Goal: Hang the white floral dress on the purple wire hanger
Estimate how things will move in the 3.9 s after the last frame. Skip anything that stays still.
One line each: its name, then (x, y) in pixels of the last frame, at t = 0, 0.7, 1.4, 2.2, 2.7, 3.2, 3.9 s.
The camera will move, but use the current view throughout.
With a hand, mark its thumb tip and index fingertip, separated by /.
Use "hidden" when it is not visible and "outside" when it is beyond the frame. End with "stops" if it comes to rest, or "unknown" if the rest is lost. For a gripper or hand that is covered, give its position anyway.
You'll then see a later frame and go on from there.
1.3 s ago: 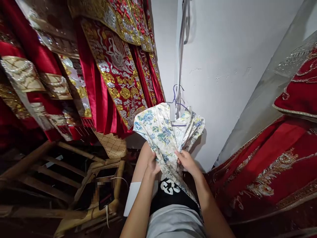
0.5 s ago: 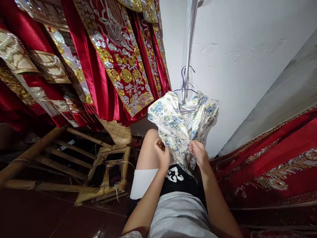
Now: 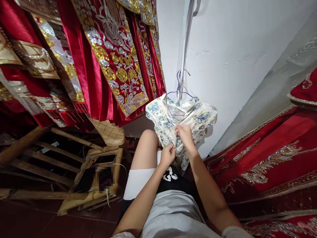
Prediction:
white floral dress: (180, 124) (179, 129) (170, 121) (178, 147) (181, 151) (173, 135) (172, 129)
purple wire hanger: (179, 99) (181, 90) (177, 98) (176, 99) (176, 99) (176, 99) (182, 100)
left hand: (176, 150)/(174, 152) (175, 101)/(177, 102) unknown
right hand: (176, 118)/(175, 124) (176, 102)/(176, 109) (177, 124)/(178, 130) (180, 129)/(173, 136) (178, 130)/(176, 133) (191, 117)/(191, 119) (192, 111)/(192, 113)

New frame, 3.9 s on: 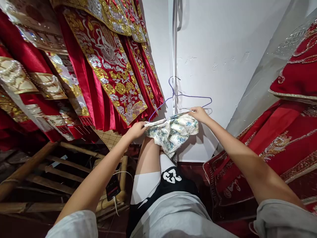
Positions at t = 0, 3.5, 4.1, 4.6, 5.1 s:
white floral dress: (171, 132) (178, 136) (175, 133) (179, 130) (178, 128)
left hand: (149, 128)/(150, 129) (164, 142)/(159, 137) (167, 145)/(164, 139) (175, 151)/(176, 150) (180, 151)/(183, 150)
right hand: (189, 113)/(189, 115) (193, 124)/(195, 115) (175, 142)/(176, 146) (174, 147)/(175, 151) (180, 103)/(179, 106)

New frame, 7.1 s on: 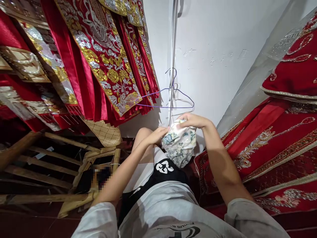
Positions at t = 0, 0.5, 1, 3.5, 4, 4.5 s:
white floral dress: (179, 143) (165, 135) (169, 130) (163, 139) (151, 139) hidden
purple wire hanger: (168, 98) (168, 98) (181, 98) hidden (148, 103) hidden
left hand: (170, 127)/(167, 135) (145, 136)/(140, 137) (142, 106)/(141, 107) unknown
right hand: (177, 127)/(176, 126) (179, 112)/(175, 111) (188, 113)/(186, 113) (191, 151)/(175, 118) (187, 99)/(185, 103) unknown

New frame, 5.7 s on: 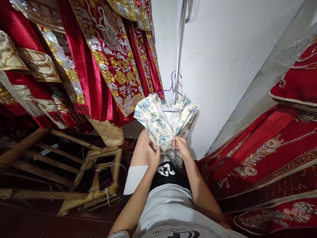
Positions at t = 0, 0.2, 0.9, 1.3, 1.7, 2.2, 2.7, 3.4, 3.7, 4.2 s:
white floral dress: (167, 127) (171, 125) (173, 123) (173, 124) (174, 127) (169, 126) (176, 146) (168, 138) (168, 130) (174, 129)
purple wire hanger: (171, 99) (171, 100) (174, 100) (174, 93) (174, 91) (162, 99) (167, 99) (167, 99) (178, 100) (174, 96)
left hand: (159, 144)/(153, 138) (168, 147)/(167, 142) (171, 148)/(171, 151) (176, 140)/(176, 137) (171, 96)/(171, 100) unknown
right hand: (173, 138)/(174, 142) (168, 143)/(170, 146) (171, 126)/(171, 130) (178, 98)/(178, 104) (175, 105)/(175, 110) (168, 133)/(169, 138) unknown

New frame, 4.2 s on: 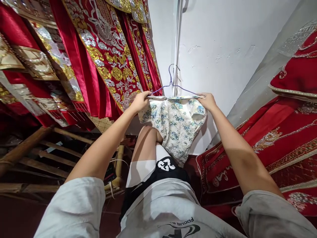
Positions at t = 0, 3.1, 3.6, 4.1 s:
white floral dress: (173, 126) (156, 121) (172, 125) (165, 121)
purple wire hanger: (172, 92) (163, 97) (174, 96) (172, 95)
right hand: (193, 100)/(195, 96) (183, 109)/(189, 91) (185, 109)/(189, 93) (170, 132)/(170, 138)

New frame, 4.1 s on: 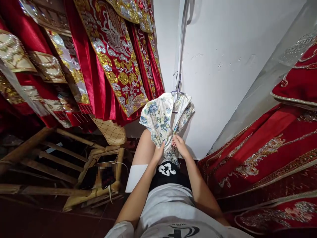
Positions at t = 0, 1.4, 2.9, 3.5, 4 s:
white floral dress: (167, 126) (172, 124) (181, 152) (170, 139) (171, 128)
purple wire hanger: (175, 100) (179, 95) (174, 102) (174, 102) (184, 101)
left hand: (165, 141)/(162, 136) (174, 133)/(175, 131) (182, 135)/(183, 132) (159, 135)/(156, 139) (150, 115)/(147, 117)
right hand: (172, 137)/(172, 143) (180, 96)/(181, 100) unknown

